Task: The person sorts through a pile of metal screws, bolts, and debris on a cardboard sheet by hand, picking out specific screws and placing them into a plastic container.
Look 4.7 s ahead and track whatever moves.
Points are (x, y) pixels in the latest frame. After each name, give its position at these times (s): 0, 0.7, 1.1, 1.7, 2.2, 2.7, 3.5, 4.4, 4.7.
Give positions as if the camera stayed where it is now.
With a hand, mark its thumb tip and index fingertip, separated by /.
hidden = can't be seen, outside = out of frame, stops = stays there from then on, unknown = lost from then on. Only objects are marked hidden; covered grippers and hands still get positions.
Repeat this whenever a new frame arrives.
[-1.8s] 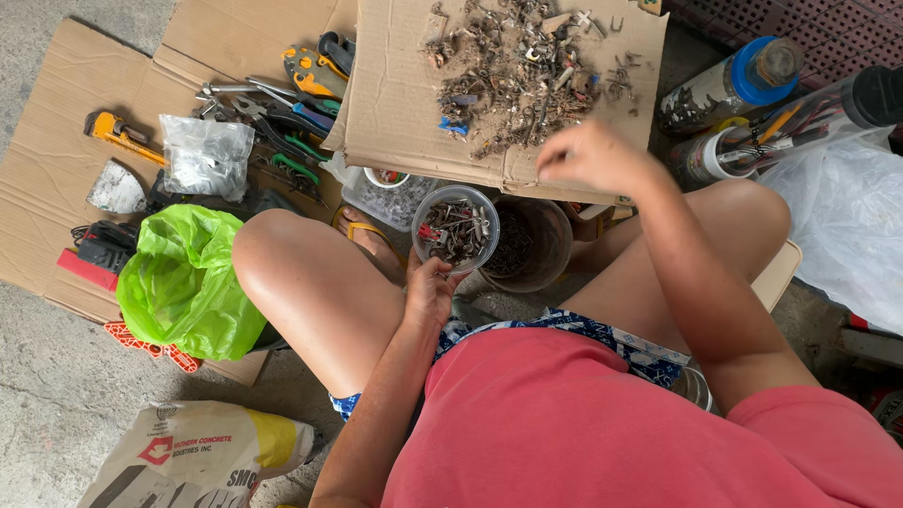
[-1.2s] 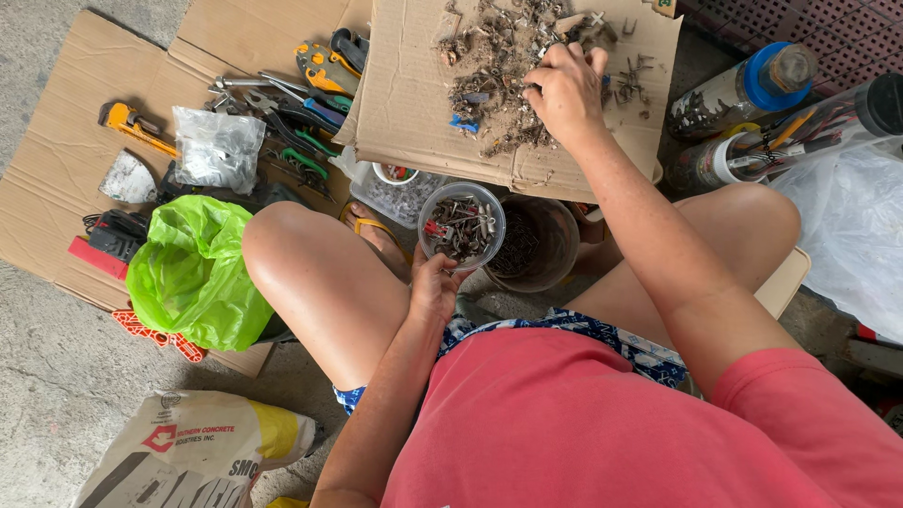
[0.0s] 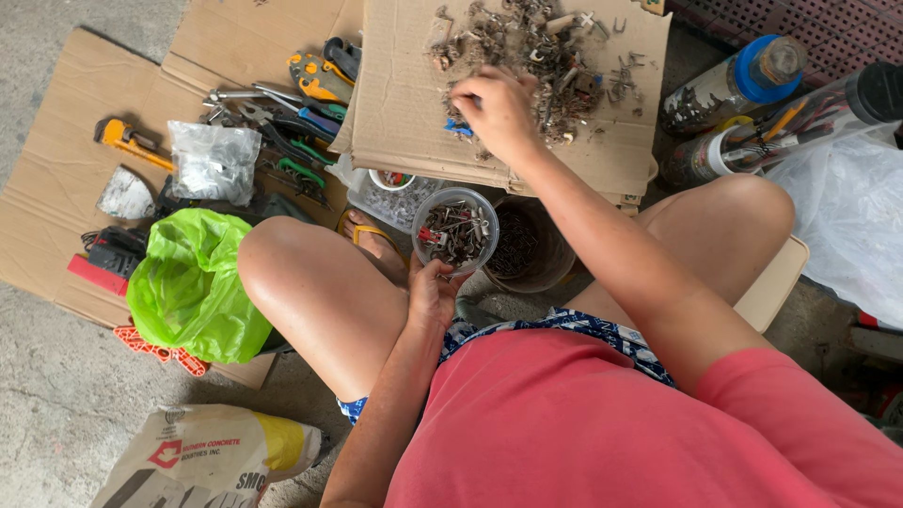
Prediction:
right hand: (450, 99)/(451, 100) (521, 98)/(499, 86) (509, 82)/(486, 78) (500, 96)/(498, 80) (495, 108)/(500, 100) (510, 80)/(505, 70) (480, 201)/(477, 201) (499, 128)/(500, 122) (505, 120)/(507, 119)

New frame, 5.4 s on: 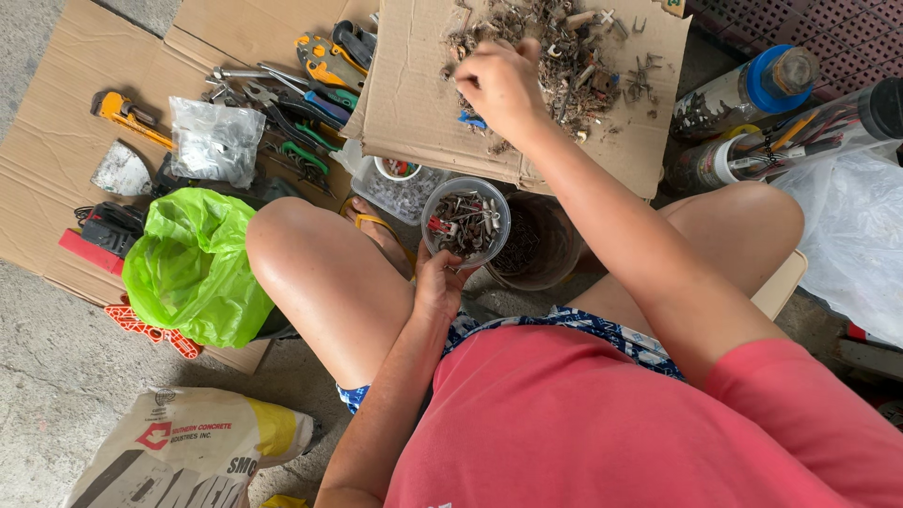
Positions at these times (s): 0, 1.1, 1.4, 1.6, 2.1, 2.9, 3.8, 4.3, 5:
right hand: (458, 83)/(460, 84) (489, 190)/(480, 188) (567, 116)/(554, 111) (575, 102)/(564, 94) (579, 72)/(564, 53) (567, 67)/(552, 58) (559, 103)/(552, 79) (553, 117)/(555, 108) (544, 86)/(552, 80)

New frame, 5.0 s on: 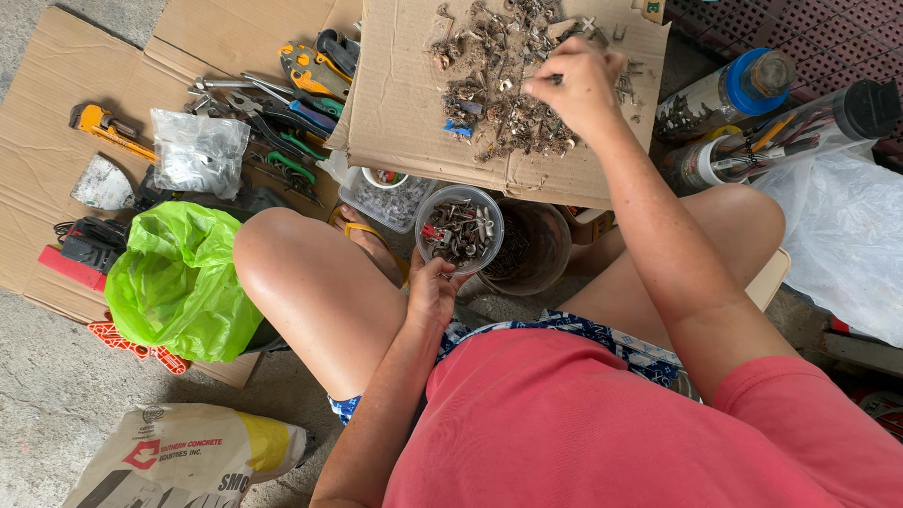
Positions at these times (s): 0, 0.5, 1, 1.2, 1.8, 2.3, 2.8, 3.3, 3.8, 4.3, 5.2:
clear round plastic container of screws: (459, 229) (458, 229) (458, 229) (461, 228) (516, 232) (637, 108) (638, 132) (633, 127) (628, 123) (612, 128) (672, 93)
left hand: (449, 268)/(433, 231) (449, 268)/(432, 231) (448, 268)/(431, 230) (450, 267)/(435, 230) (487, 261)/(489, 219) (529, 115)/(522, 93) (521, 120)/(517, 116) (513, 128)/(506, 121) (505, 133)/(506, 123) (479, 203)/(478, 197) (568, 91)/(554, 89)
right hand: (528, 91)/(536, 84) (504, 128)/(503, 123) (513, 123)/(519, 121) (519, 158)/(521, 154) (543, 215)/(535, 189) (680, 97)/(667, 100) (680, 123)/(667, 125) (677, 119)/(666, 116) (672, 116)/(661, 114) (657, 115)/(645, 108) (715, 97)/(707, 97)

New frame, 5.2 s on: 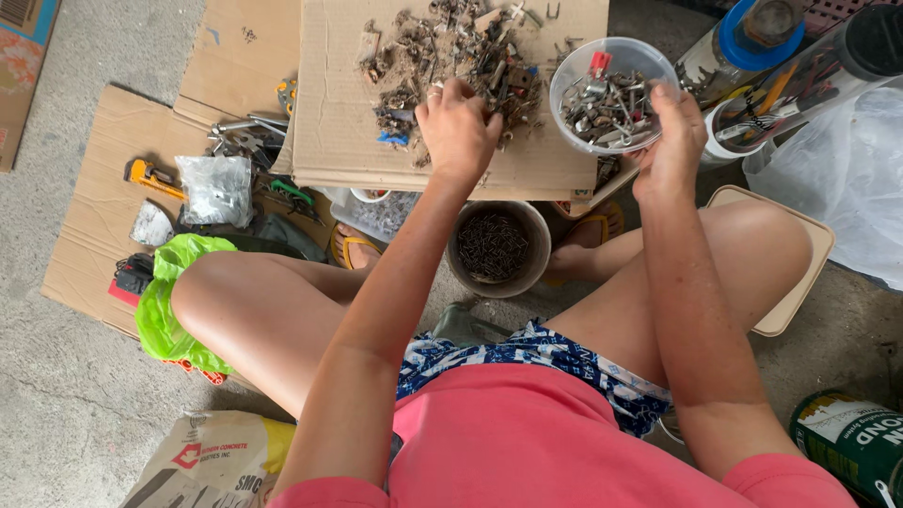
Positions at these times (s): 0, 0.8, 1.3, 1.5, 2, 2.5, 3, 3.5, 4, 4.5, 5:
clear round plastic container of screws: (614, 96) (606, 98) (592, 103) (575, 107) (520, 140) (612, 87) (616, 88) (603, 91) (602, 88) (582, 95) (589, 93)
thin dark screw: hidden hidden hidden hidden hidden hidden hidden hidden (463, 76) (537, 71) hidden
left hand: (496, 117)/(482, 117) (445, 97)/(444, 93) (446, 92)/(444, 83) (448, 102)/(444, 83) (427, 220)/(425, 210) (415, 156)/(413, 144) (397, 99)/(383, 86) (484, 90)/(478, 73) (455, 83)/(452, 77) (541, 83)/(543, 68) (459, 53)/(466, 39)
right hand: (663, 92)/(658, 91) (656, 93)/(650, 88) (641, 95)/(638, 89) (623, 98)/(621, 90) (562, 127)/(555, 118) (661, 89)/(651, 77) (662, 84)/(657, 80) (648, 89)/(644, 84) (649, 86)/(647, 82) (629, 90)/(626, 81) (634, 90)/(633, 81)

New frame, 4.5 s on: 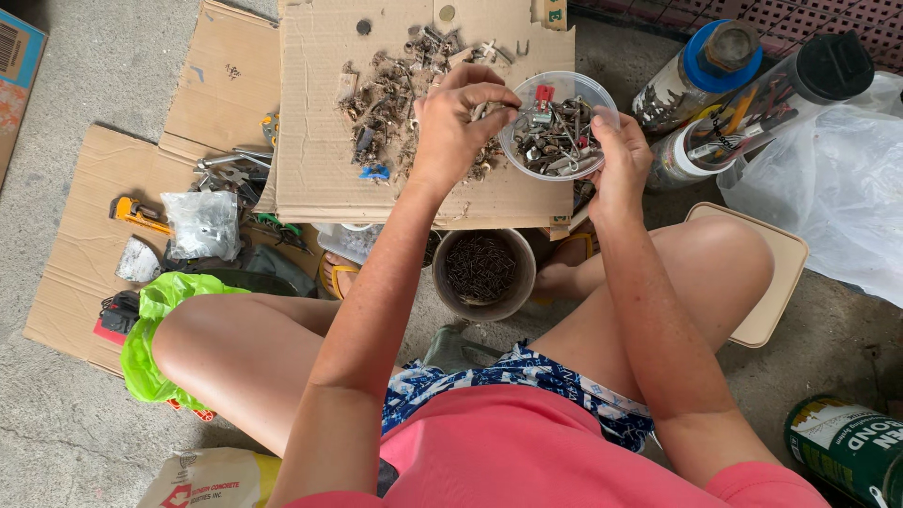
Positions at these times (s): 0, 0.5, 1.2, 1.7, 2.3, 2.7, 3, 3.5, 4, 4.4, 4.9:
clear round plastic container of screws: (557, 126) (564, 124) (560, 127) (550, 133) (543, 132) (580, 116) (587, 110) (578, 110) (566, 118) (564, 120) (577, 113)
silver screw: hidden hidden hidden hidden hidden hidden hidden hidden (424, 76) (507, 73) hidden
left hand: (515, 118)/(516, 104) (438, 89)/(444, 76) (437, 110)/(432, 99) (444, 121)/(446, 99) (504, 87)/(501, 77) (419, 75)/(431, 72) (459, 83)/(461, 83) (433, 77)/(437, 72) (425, 105)/(430, 63) (509, 77)/(512, 60) (451, 62)/(467, 57)
right hand: (602, 121)/(600, 112) (606, 121)/(606, 112) (603, 123)/(602, 114) (593, 126)/(590, 118) (584, 127)/(580, 118) (620, 116)/(618, 110) (627, 111)/(626, 106) (619, 111)/(618, 104) (607, 115)/(607, 107) (606, 119)/(605, 110) (620, 115)/(620, 108)

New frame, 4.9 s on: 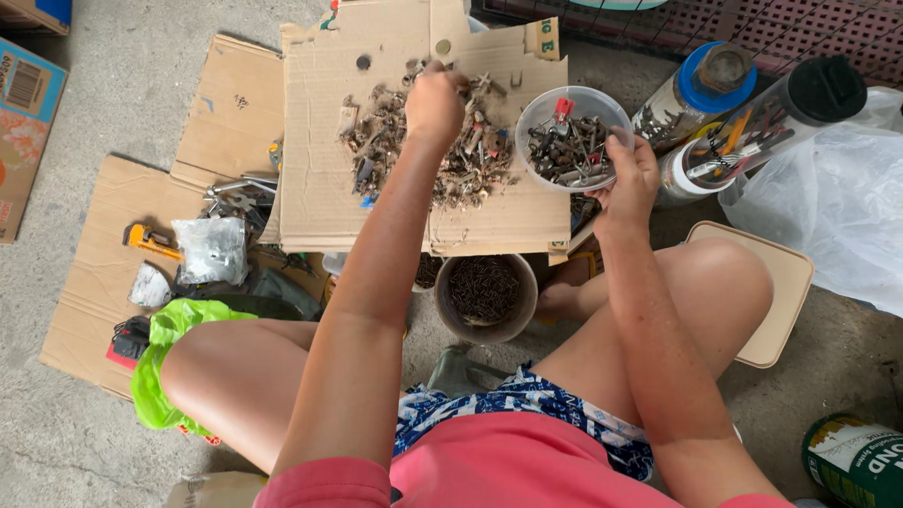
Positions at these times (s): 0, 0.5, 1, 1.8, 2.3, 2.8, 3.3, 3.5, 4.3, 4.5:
clear round plastic container of screws: (574, 138) (574, 133) (572, 133) (571, 134) (574, 134) (615, 122) (629, 120) stops
left hand: (449, 91)/(465, 86) (385, 105)/(385, 111) (387, 123)/(390, 120) (420, 120)/(419, 109) (473, 260)/(484, 243) (430, 128)/(433, 116) (438, 102)/(436, 99) (509, 100)/(507, 95) (523, 93)/(518, 94) (487, 78)/(490, 74)
right hand: (616, 139)/(616, 132) (616, 135)/(614, 126) (612, 134)/(611, 126) (612, 136)/(611, 126) (616, 135)/(617, 128) (656, 128)/(654, 122) (670, 130)/(670, 123) stops

